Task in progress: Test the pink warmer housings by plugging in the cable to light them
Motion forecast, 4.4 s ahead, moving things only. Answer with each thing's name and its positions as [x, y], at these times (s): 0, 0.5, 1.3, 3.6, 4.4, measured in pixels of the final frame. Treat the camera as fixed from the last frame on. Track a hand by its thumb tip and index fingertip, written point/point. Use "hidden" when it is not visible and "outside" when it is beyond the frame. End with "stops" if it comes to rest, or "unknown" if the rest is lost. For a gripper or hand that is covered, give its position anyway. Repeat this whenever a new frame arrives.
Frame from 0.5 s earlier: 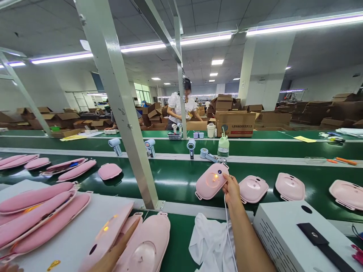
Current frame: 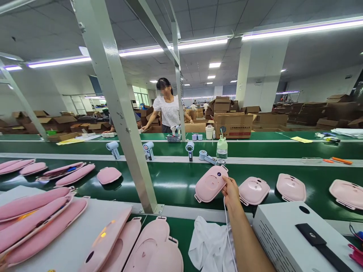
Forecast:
pink warmer housing: hidden [137, 239] [146, 214] [169, 197] [169, 199]
white charging cable: [227, 224] [218, 214] [175, 217] [199, 212] [197, 212]
right hand: [224, 174]/[224, 174] [202, 173]/[202, 175] [174, 216]/[165, 208] [180, 185]/[185, 170] [179, 183]/[183, 171]

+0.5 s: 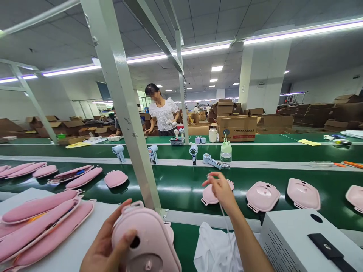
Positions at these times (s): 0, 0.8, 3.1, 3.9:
pink warmer housing: [145, 243] [153, 218] [176, 201] [176, 203]
white charging cable: [225, 219] [181, 222] [206, 218] [204, 217]
left hand: [132, 215]/[126, 199] [147, 194]/[141, 185] [173, 216]/[172, 198] [176, 204]/[175, 193]
right hand: [208, 176]/[207, 179] [181, 221]/[171, 212] [187, 190]/[191, 174] [186, 188]/[189, 175]

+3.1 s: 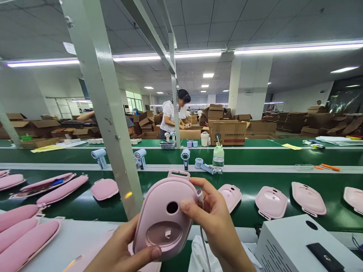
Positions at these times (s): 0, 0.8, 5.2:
pink warmer housing: [166, 218] [166, 220] [207, 198]
white charging cable: [202, 238] [199, 236] [233, 237]
left hand: [162, 238]/[161, 212] [166, 222]/[165, 206] [169, 247]/[165, 241]
right hand: [180, 204]/[184, 184] [178, 201]/[182, 184] [223, 183]/[224, 181]

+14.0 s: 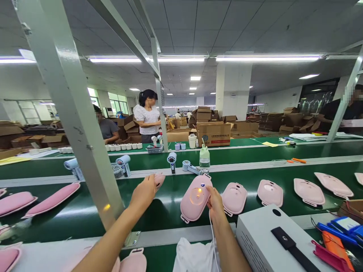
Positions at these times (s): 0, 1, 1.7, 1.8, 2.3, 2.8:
pink warmer housing: [157, 181] [166, 232] [123, 218] [124, 220] [121, 224] [121, 223]
white charging cable: [213, 236] [214, 241] [162, 214] [163, 216] [161, 220] [161, 219]
left hand: [158, 184]/[157, 180] [162, 225]/[162, 215] [121, 214]/[128, 202] [120, 216]/[126, 202] [117, 219]/[127, 201] [122, 219]/[125, 200]
right hand: [206, 185]/[206, 185] [207, 184]/[207, 183] [160, 218]/[150, 228] [160, 218]/[153, 233] [159, 222]/[151, 238] [159, 222]/[155, 241]

